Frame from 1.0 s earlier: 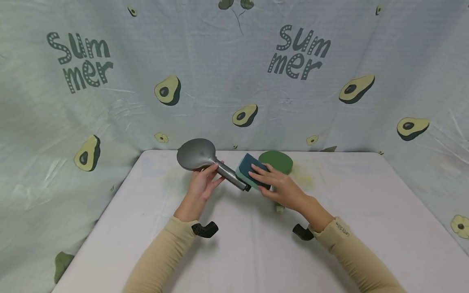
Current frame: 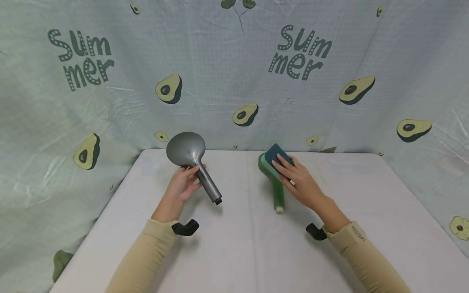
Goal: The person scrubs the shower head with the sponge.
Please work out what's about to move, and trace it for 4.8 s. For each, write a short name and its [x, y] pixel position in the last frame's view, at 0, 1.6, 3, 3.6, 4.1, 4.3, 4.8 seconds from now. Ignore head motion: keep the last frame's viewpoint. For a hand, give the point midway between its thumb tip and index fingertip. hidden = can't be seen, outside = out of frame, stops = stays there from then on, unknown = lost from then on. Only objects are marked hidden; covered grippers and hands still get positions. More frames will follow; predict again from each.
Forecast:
grey metallic shower head: [193, 160] hidden [160, 173] stops
blue and teal sponge: [277, 161] [300, 158] [322, 157] [329, 158] [330, 158] [329, 158] [325, 160]
right hand: [274, 170] [293, 164] [313, 162] [321, 162] [322, 162] [321, 163] [317, 163]

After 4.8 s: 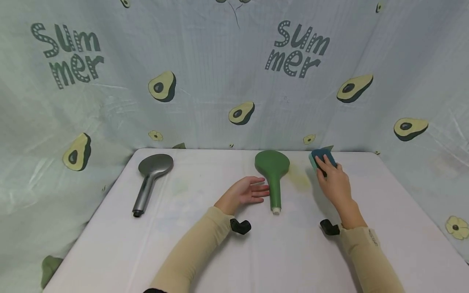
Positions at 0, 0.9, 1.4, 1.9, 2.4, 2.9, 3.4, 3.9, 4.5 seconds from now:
green shower head: [273, 173] [268, 173] [261, 173] [252, 169] [244, 167] stops
blue and teal sponge: [322, 160] [321, 159] [321, 158] [314, 158] [293, 155] [275, 156] [262, 160] stops
left hand: [260, 181] [267, 183] [259, 184] [247, 181] [237, 181] stops
right hand: [314, 163] [313, 162] [312, 161] [306, 161] [287, 159] [269, 162] [255, 168] [253, 171] [256, 167]

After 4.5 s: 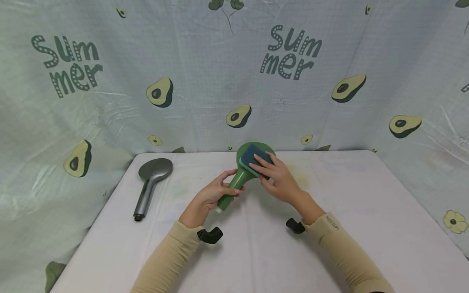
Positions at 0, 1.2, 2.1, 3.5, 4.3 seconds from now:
green shower head: [245, 170] [248, 171] [247, 168] [237, 164] [236, 164]
blue and teal sponge: [257, 160] [270, 152] [268, 151] [253, 153] [247, 151]
left hand: [236, 180] [238, 182] [237, 180] [227, 174] [226, 174]
right hand: [254, 169] [265, 160] [262, 159] [251, 162] [244, 163]

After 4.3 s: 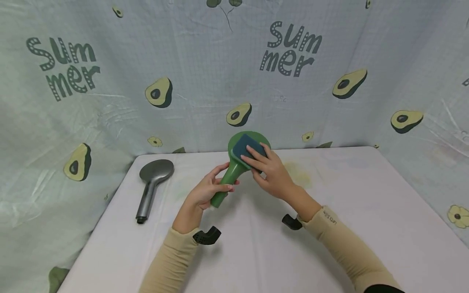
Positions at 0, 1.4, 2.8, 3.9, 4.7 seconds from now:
blue and teal sponge: [249, 151] [255, 141] [263, 145] [261, 151] [254, 155]
right hand: [246, 162] [251, 149] [260, 155] [257, 164] [250, 166]

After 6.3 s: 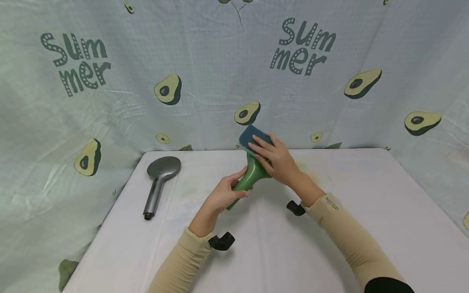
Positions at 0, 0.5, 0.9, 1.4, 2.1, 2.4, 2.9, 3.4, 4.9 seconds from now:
blue and teal sponge: [256, 142] [276, 133] [256, 146] [267, 139] [256, 146] [269, 139] [258, 150] [272, 139] [266, 133]
right hand: [250, 151] [269, 138] [255, 154] [262, 148] [253, 156] [263, 147] [258, 159] [265, 148] [257, 146]

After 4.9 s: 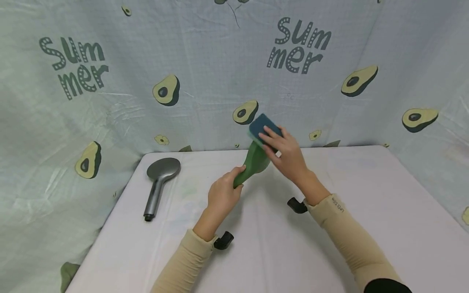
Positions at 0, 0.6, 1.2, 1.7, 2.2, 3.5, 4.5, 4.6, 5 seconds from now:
green shower head: [253, 164] [253, 163] [252, 162] [247, 158] [240, 159] [244, 162] stops
blue and teal sponge: [265, 131] [267, 132] [277, 132] [277, 135] [252, 155] [271, 141] [274, 141] [281, 136] [281, 139]
left hand: [241, 177] [240, 176] [242, 174] [240, 171] [235, 169] [236, 170] [236, 170] [238, 171] [239, 173]
right hand: [257, 144] [259, 145] [271, 137] [272, 143] [250, 167] [269, 150] [273, 147] [279, 140] [281, 140]

